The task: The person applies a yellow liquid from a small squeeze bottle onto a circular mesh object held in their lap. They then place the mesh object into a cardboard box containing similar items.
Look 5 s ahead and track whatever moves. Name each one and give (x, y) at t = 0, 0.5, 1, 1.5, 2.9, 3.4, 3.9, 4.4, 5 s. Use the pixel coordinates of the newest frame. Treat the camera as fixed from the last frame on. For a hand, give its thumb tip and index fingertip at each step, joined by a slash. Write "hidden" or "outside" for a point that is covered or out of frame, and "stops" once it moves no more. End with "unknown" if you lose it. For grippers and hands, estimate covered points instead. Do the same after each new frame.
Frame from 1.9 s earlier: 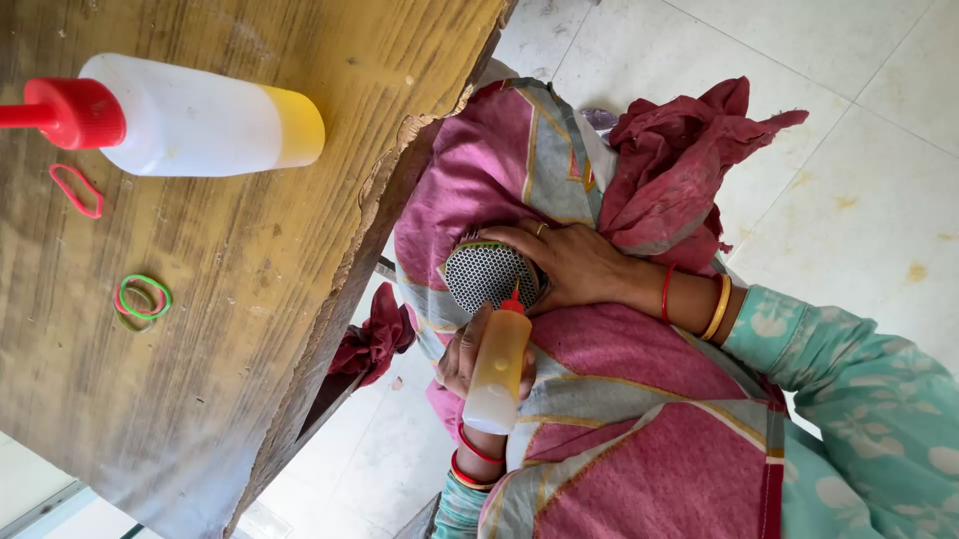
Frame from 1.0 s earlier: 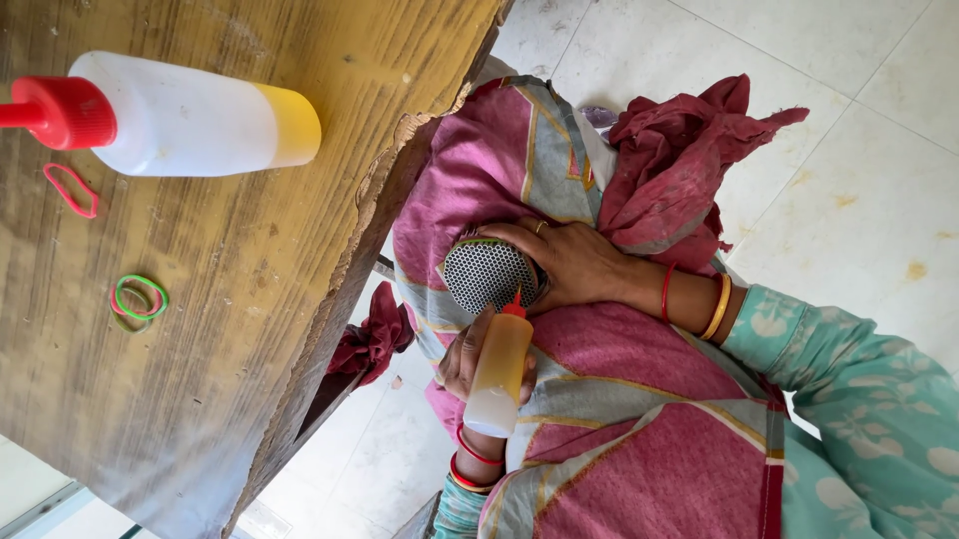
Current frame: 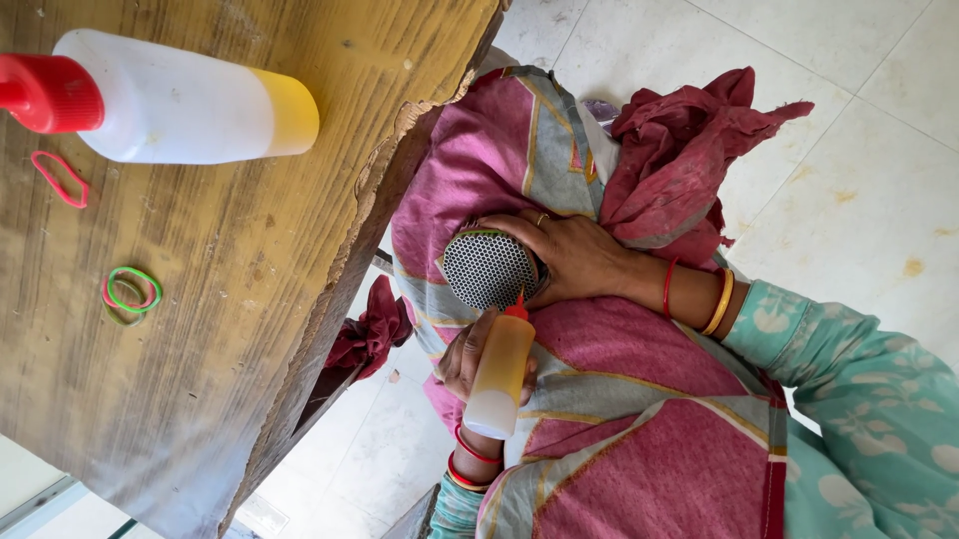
small squeeze bottle with red nozzle: (501, 373) (500, 378) (501, 379) (503, 380) (475, 364) (468, 330) (470, 331) (471, 334) (475, 340)
left hand: (537, 354)/(490, 309) (537, 357)/(493, 316) (541, 364)/(496, 317) (544, 365)/(499, 317) (507, 346)/(467, 303) (501, 311)/(459, 271) (501, 311)/(465, 273) (505, 312)/(468, 278) (505, 319)/(474, 284)

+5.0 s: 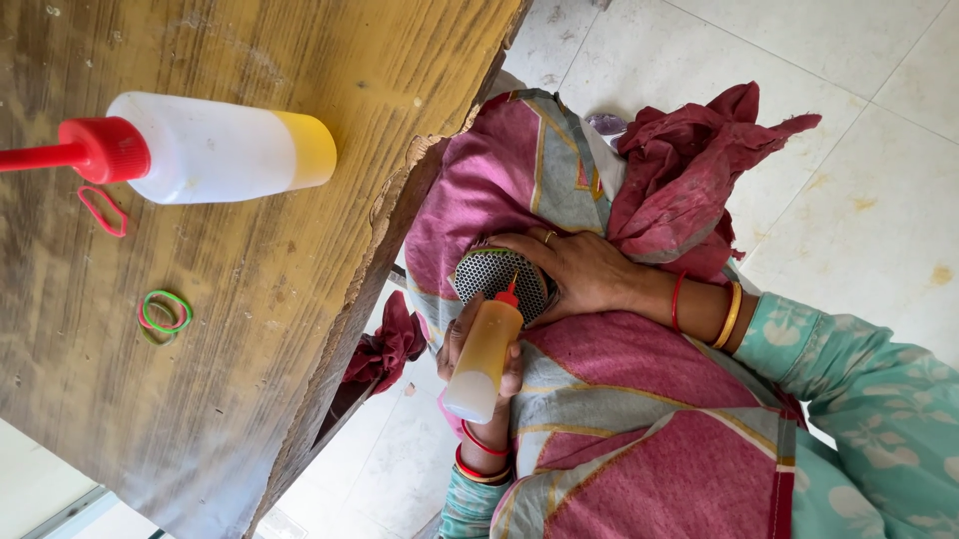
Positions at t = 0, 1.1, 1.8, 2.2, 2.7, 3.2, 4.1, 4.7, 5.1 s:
small squeeze bottle with red nozzle: (484, 356) (490, 364) (491, 366) (493, 369) (495, 372) (496, 375) (498, 382) (499, 391) (499, 393)
left hand: (513, 336)/(483, 302) (523, 347)/(488, 309) (521, 350)/(483, 313) (521, 350)/(485, 313) (526, 352)/(486, 314) (528, 355)/(489, 317) (532, 362)/(493, 323) (536, 377)/(496, 331) (538, 377)/(494, 330)

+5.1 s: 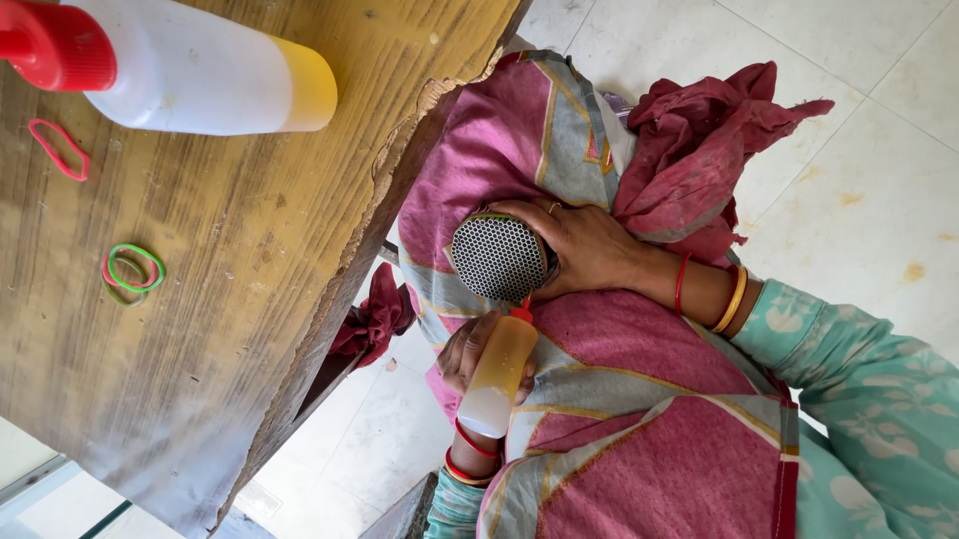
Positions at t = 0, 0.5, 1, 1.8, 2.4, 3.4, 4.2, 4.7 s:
small squeeze bottle with red nozzle: (498, 373) (500, 376) (481, 372) (468, 322) (469, 331) (474, 336) (479, 336) (480, 342)
left hand: (539, 357)/(494, 307) (541, 363)/(496, 312) (512, 359)/(482, 310) (500, 307)/(463, 269) (501, 317)/(468, 273) (505, 318)/(473, 277) (507, 318)/(479, 283) (511, 322)/(477, 285)

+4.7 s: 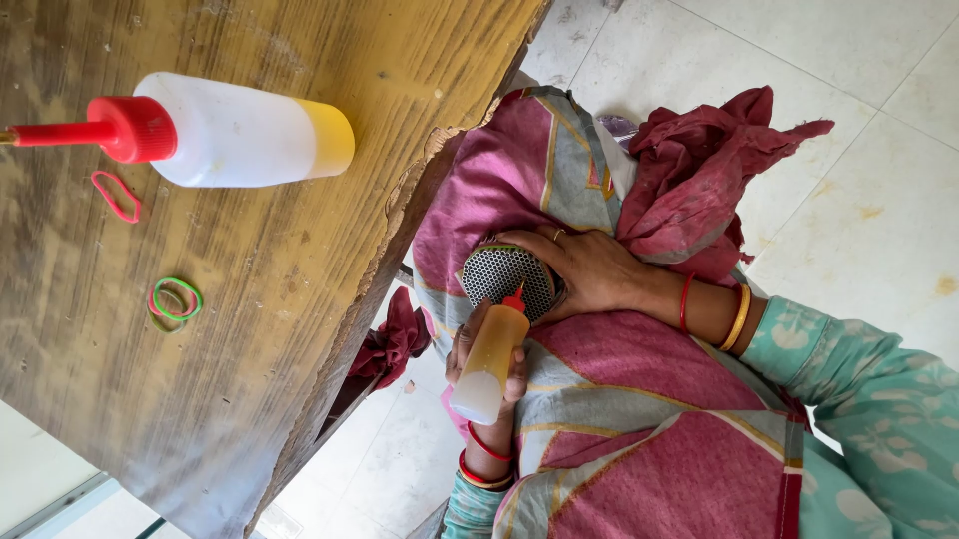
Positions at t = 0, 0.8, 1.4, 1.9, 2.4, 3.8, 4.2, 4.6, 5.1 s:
small squeeze bottle with red nozzle: (490, 361) (493, 368) (497, 370) (499, 374) (499, 373) (504, 386) (504, 391) (503, 392) (482, 381)
left hand: (519, 342)/(487, 306) (523, 352)/(488, 313) (528, 354)/(492, 314) (522, 360)/(490, 319) (527, 359)/(489, 320) (536, 368)/(498, 325) (538, 375)/(499, 330) (539, 377)/(501, 334) (511, 367)/(476, 322)

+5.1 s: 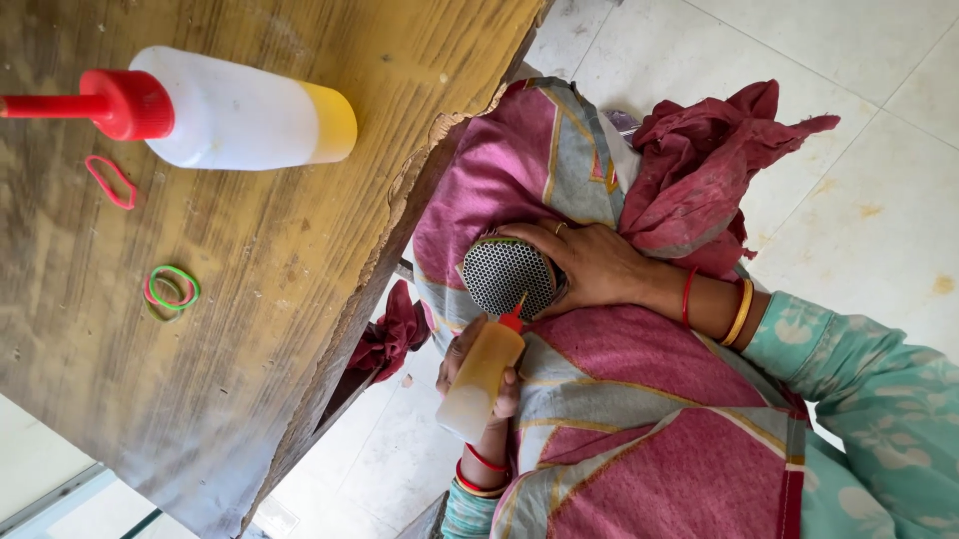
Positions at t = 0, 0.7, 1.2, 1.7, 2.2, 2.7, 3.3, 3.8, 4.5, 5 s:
small squeeze bottle with red nozzle: (482, 377) (485, 346) (488, 350) (490, 349) (491, 351) (494, 354) (495, 355) (496, 359) (498, 364) (500, 368)
left hand: (513, 364)/(477, 318) (515, 328)/(486, 295) (514, 331)/(479, 293) (513, 327)/(486, 295) (514, 331)/(487, 299) (519, 335)/(489, 302) (519, 337)/(488, 302) (525, 357)/(489, 303) (527, 348)/(487, 306) (529, 350)/(489, 310)

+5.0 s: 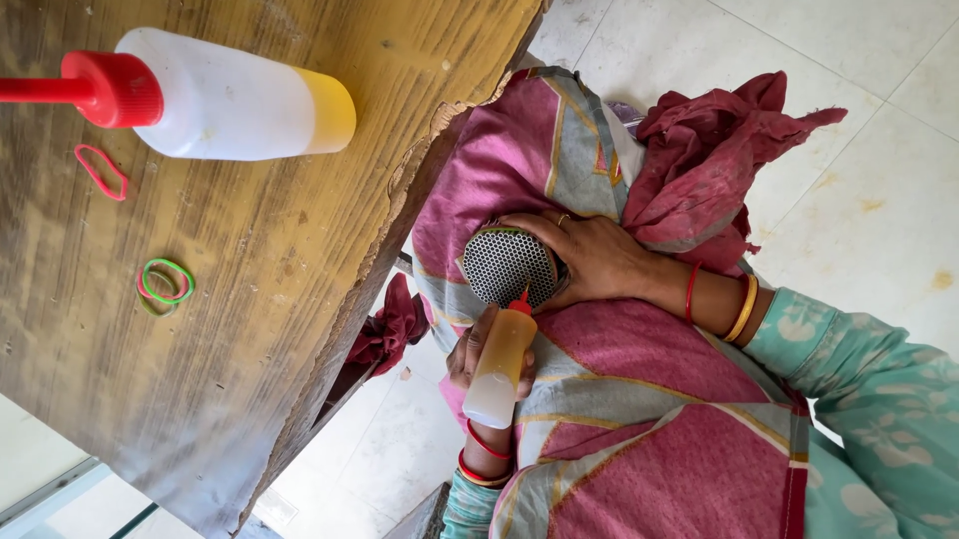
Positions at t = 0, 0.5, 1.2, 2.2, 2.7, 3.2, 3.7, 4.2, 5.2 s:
small squeeze bottle with red nozzle: (501, 365) (501, 367) (500, 375) (505, 379) (508, 383) (469, 351) (482, 325) (483, 334) (486, 337)
left hand: (530, 347)/(490, 307) (530, 348)/(489, 308) (535, 356)/(495, 315) (540, 362)/(498, 321) (543, 363)/(505, 325) (496, 341)/(462, 293) (511, 305)/(478, 274) (511, 314)/(472, 279) (510, 315)/(481, 284)

